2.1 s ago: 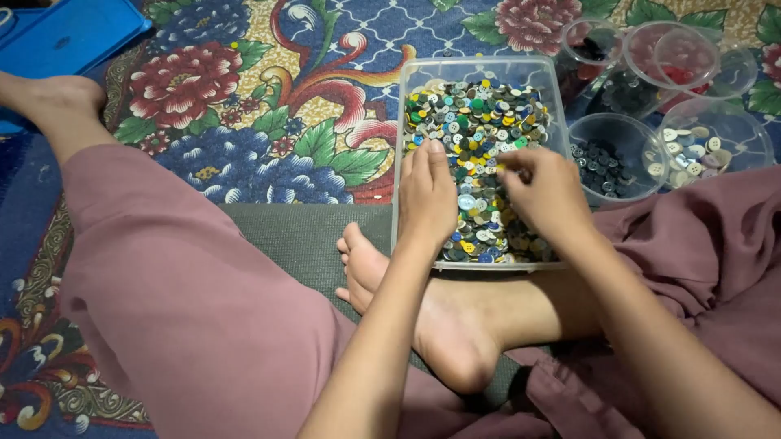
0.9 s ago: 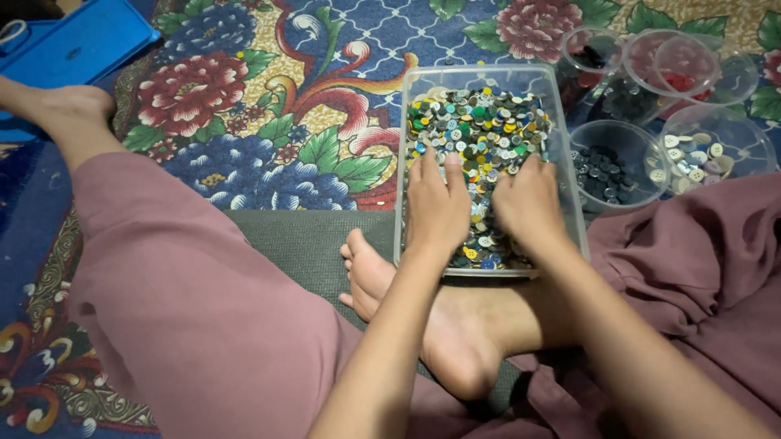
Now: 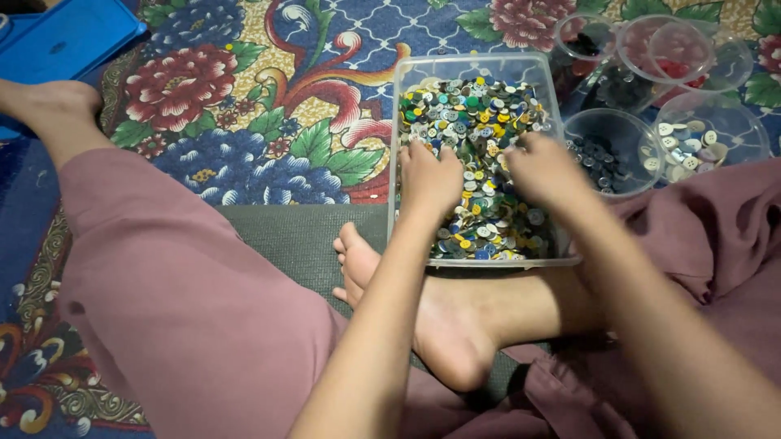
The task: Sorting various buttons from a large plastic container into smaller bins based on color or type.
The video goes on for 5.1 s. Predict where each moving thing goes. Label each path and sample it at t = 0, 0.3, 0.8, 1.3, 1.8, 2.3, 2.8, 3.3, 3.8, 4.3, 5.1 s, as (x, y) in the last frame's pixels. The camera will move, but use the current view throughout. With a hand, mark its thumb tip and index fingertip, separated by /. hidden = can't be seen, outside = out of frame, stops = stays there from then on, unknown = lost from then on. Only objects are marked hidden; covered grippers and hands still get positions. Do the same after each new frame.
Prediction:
bunch of mixed colorful buttons: (483, 177) (483, 177) (483, 177) (483, 177) (483, 177) (483, 177) (476, 181) (468, 169) (474, 182) stops
left hand: (443, 150)/(418, 144) (438, 170)/(421, 149) (458, 172)/(449, 159) (456, 157)/(456, 159) (439, 144)/(442, 126) (432, 181)/(417, 153) (454, 168)/(436, 161) (445, 120)/(459, 138) (450, 182)/(457, 167) stops
right hand: (507, 149)/(517, 143) (489, 165)/(515, 158) (476, 159)/(472, 144) (473, 141)/(475, 139) (558, 91)/(565, 84) (524, 134)/(522, 122) (480, 160)/(504, 171) (494, 139)/(476, 148) (497, 154)/(497, 152) (512, 151)/(497, 143) (483, 145)/(473, 141)

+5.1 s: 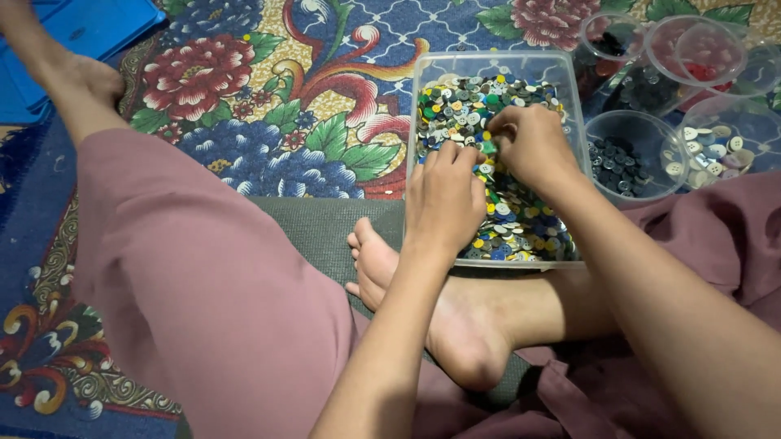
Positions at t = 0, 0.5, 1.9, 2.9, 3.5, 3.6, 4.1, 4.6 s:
large dark brown button: (504, 134) (504, 136) (414, 147) hidden (448, 174) (439, 179) hidden hidden
left hand: (467, 179)/(478, 162) (469, 180)/(478, 165) (398, 136)/(401, 122) (448, 176)/(453, 167) (434, 150)/(455, 162) (423, 145)/(440, 155) (383, 172)/(399, 146) (62, 285)/(64, 273)
right hand: (502, 139)/(492, 134) (496, 154)/(490, 143) (446, 120)/(434, 107) (507, 147)/(505, 142) (537, 157)/(526, 145) (547, 164)/(535, 150) (521, 185)/(519, 179) (524, 179)/(523, 176)

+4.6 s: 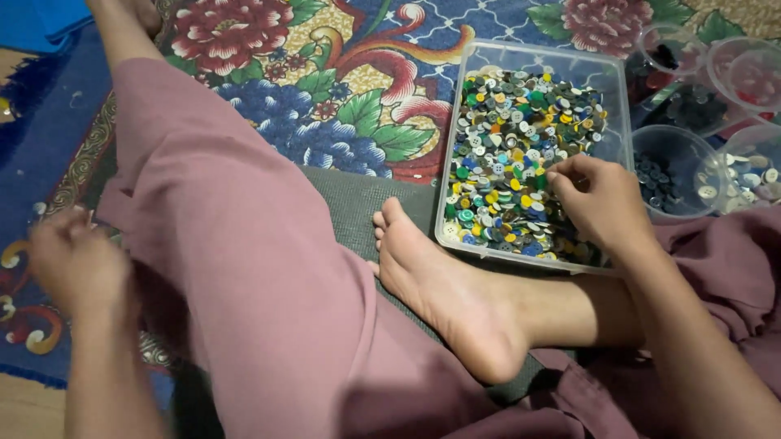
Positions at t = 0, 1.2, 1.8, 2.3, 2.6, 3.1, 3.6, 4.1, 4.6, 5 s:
left hand: (75, 230)/(77, 218) (515, 169)/(499, 150) (515, 173)/(502, 155) (528, 150)/(527, 135) (534, 126)/(531, 121) (517, 128)/(513, 139) (401, 135)/(393, 124) (518, 139)/(511, 137) (428, 76)/(426, 69) (539, 174)/(526, 150)
right hand: (558, 182)/(557, 179) (544, 193)/(553, 174) (555, 196)/(563, 176) (554, 196)/(556, 178) (555, 194)/(555, 179) (559, 191)/(561, 175) (556, 193)/(568, 174) stops

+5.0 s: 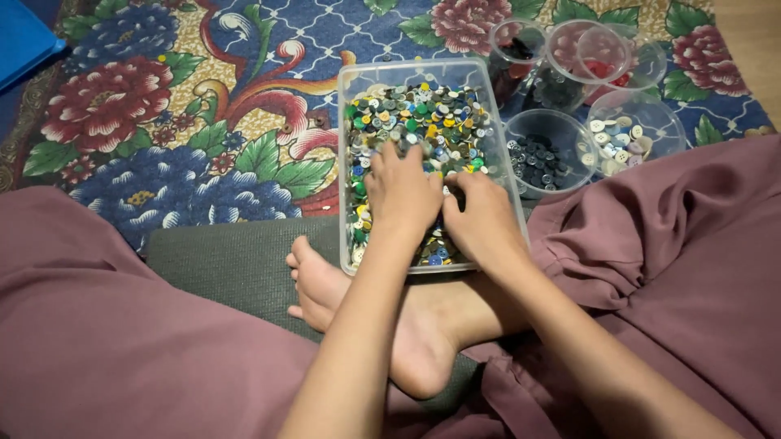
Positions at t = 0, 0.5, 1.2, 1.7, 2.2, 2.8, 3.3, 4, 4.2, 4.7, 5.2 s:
bunch of mixed colorful buttons: (433, 161) (433, 161) (433, 161) (433, 161) (433, 161) (433, 161) (433, 161) (423, 194) (407, 163) (420, 181) (420, 181)
left hand: (436, 177)/(420, 157) (428, 184)/(415, 200) (392, 163)/(389, 163) (334, 132)/(323, 116) (386, 175)/(393, 164) (392, 183)/(390, 163) (395, 186)/(399, 173) (403, 165)/(395, 178) (385, 134)/(383, 146) (378, 177)/(388, 152) (376, 182)/(389, 174)
right hand: (450, 195)/(446, 181) (468, 163)/(468, 162) (468, 175)/(471, 176) (444, 182)/(453, 179) (400, 204)/(397, 196) (460, 194)/(463, 177) (466, 203)/(474, 175) (443, 177)/(439, 196) (457, 135)/(442, 137) (462, 187)/(465, 162) (456, 205)/(460, 190)

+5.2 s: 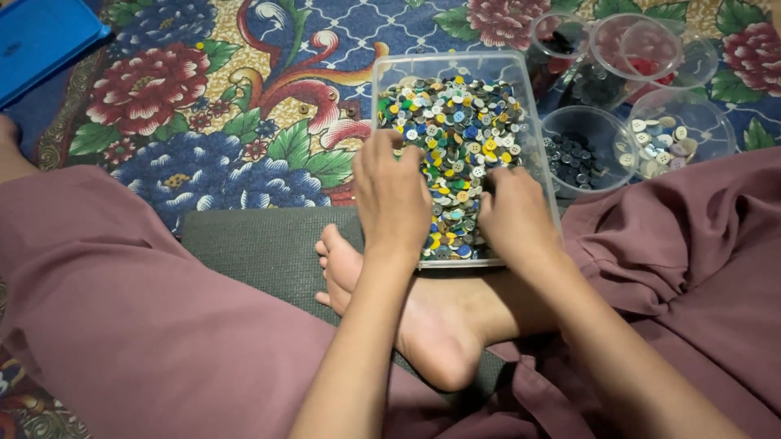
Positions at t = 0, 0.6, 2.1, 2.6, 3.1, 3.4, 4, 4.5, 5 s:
bunch of mixed colorful buttons: (458, 171) (458, 171) (458, 171) (458, 171) (458, 171) (458, 171) (458, 171) (458, 171) (470, 192)
left hand: (408, 170)/(422, 162) (436, 148)/(431, 148) (416, 186)/(415, 175) (415, 187)/(419, 175) (460, 168)/(451, 176) (451, 166)/(441, 169) (426, 178)/(432, 153) (427, 193)/(411, 178) (449, 179)/(442, 205)
right hand: (487, 197)/(492, 182) (512, 195)/(505, 188) (522, 124)/(519, 122) (492, 170)/(478, 158) (476, 172)/(472, 167) (581, 106)/(577, 108) (572, 114)/(570, 98) (482, 208)/(505, 212) (455, 169)/(472, 188)

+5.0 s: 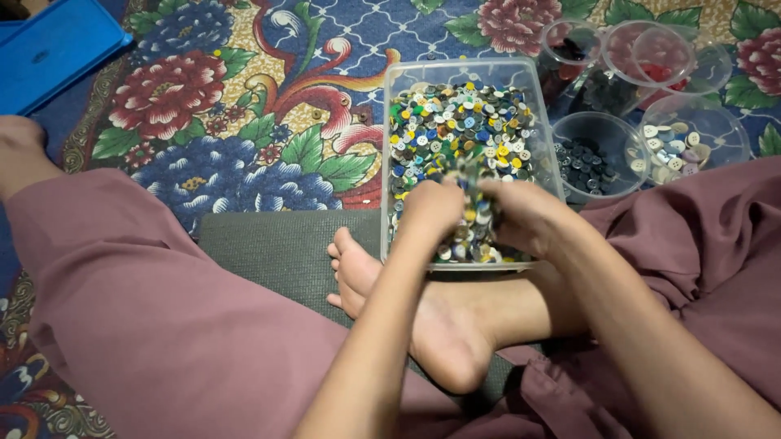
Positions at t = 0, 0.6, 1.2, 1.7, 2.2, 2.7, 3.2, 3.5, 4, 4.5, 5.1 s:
bunch of mixed colorful buttons: (473, 198) (470, 178) (473, 207) (490, 147) (472, 175) stops
left hand: (454, 186)/(448, 212) (439, 198)/(413, 178) (463, 219)/(433, 215) (450, 125)/(424, 105) (430, 177)/(441, 160) (460, 159)/(457, 150) (459, 149)/(458, 147) (442, 168)/(435, 172) (412, 172)/(414, 159) (407, 176)/(416, 168) (410, 174)/(417, 168)
right hand: (460, 177)/(478, 196) (507, 191)/(504, 182) (469, 214)/(487, 229) (534, 129)/(531, 117) (508, 192)/(516, 174) (503, 176)/(506, 159) (506, 182)/(532, 164) (506, 192)/(537, 178) (511, 203)/(530, 194) (508, 193)/(515, 199) (526, 139)/(519, 148)

